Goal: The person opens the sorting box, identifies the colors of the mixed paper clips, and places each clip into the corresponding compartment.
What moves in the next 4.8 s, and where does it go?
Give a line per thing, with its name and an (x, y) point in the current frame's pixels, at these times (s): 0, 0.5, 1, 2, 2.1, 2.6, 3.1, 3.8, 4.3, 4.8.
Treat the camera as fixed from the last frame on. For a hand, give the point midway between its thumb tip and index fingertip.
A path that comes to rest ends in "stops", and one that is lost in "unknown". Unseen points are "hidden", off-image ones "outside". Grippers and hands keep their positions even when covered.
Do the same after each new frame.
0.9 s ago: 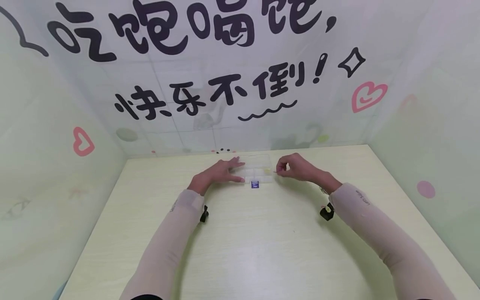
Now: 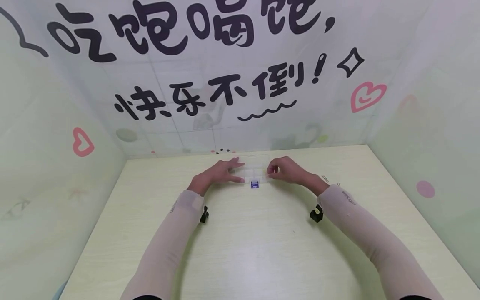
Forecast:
pink paper clip: (325, 207) (325, 207) (325, 207) (325, 207) (325, 207) (324, 207) (324, 207) (315, 196) (300, 183) (284, 176)
right hand: (263, 175) (271, 175) (283, 181) (312, 202) (314, 205) (318, 208) (318, 208) (310, 196) (294, 184) (280, 177)

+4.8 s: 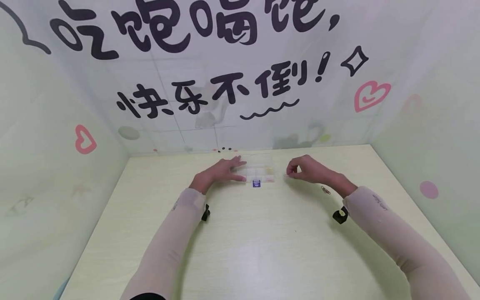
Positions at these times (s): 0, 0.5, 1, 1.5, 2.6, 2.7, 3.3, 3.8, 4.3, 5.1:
pink paper clip: (286, 175) (275, 171) (270, 174) stops
right hand: (282, 176) (271, 171) (265, 173) (272, 172) (303, 179) (305, 180) (317, 187) (321, 191) stops

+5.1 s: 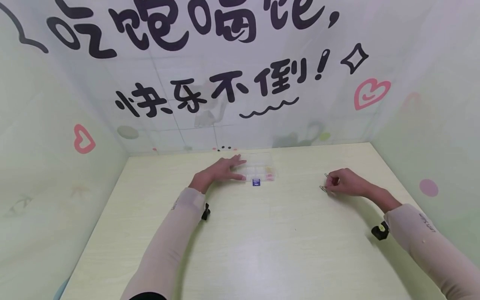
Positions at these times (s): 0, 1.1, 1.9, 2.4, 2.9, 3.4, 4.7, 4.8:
red paper clip: (325, 190) (303, 175) (282, 170) (271, 167) (264, 164) (261, 169) stops
right hand: (321, 189) (299, 177) (278, 171) (268, 169) (261, 166) (256, 166) (286, 171) (289, 171)

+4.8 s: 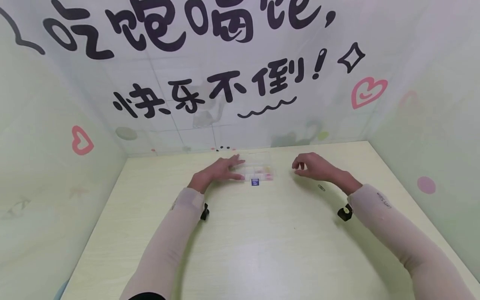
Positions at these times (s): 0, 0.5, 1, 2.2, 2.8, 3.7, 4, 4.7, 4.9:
red paper clip: (338, 182) (338, 182) (338, 182) (338, 182) (336, 183) (327, 176) (321, 173) (302, 168) (295, 167)
right hand: (288, 171) (302, 172) (318, 176) (331, 184) (331, 185) (322, 179) (317, 176) (297, 169) (291, 168)

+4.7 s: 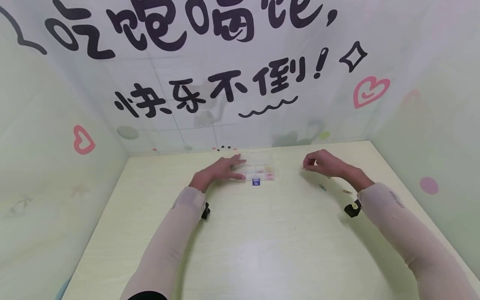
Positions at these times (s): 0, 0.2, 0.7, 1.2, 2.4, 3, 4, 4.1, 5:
red paper clip: (303, 168) (297, 167) (280, 164) (265, 163) (260, 168) stops
right hand: (298, 169) (292, 168) (275, 164) (260, 163) (260, 164) (272, 165) (303, 180) (306, 181) (331, 189)

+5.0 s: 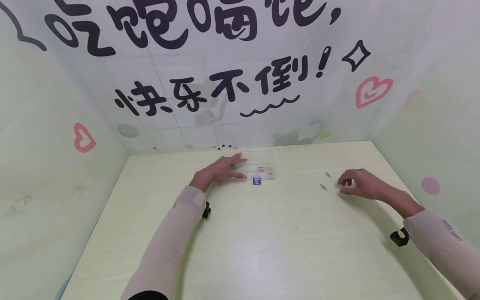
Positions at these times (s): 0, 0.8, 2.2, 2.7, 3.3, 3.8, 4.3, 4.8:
red paper clip: hidden (347, 191) (338, 187) (320, 177) (293, 168) (273, 163) (262, 163) (261, 167)
right hand: (332, 189) (342, 194) (334, 189) (317, 179) (289, 170) (270, 164) (259, 164) (256, 163)

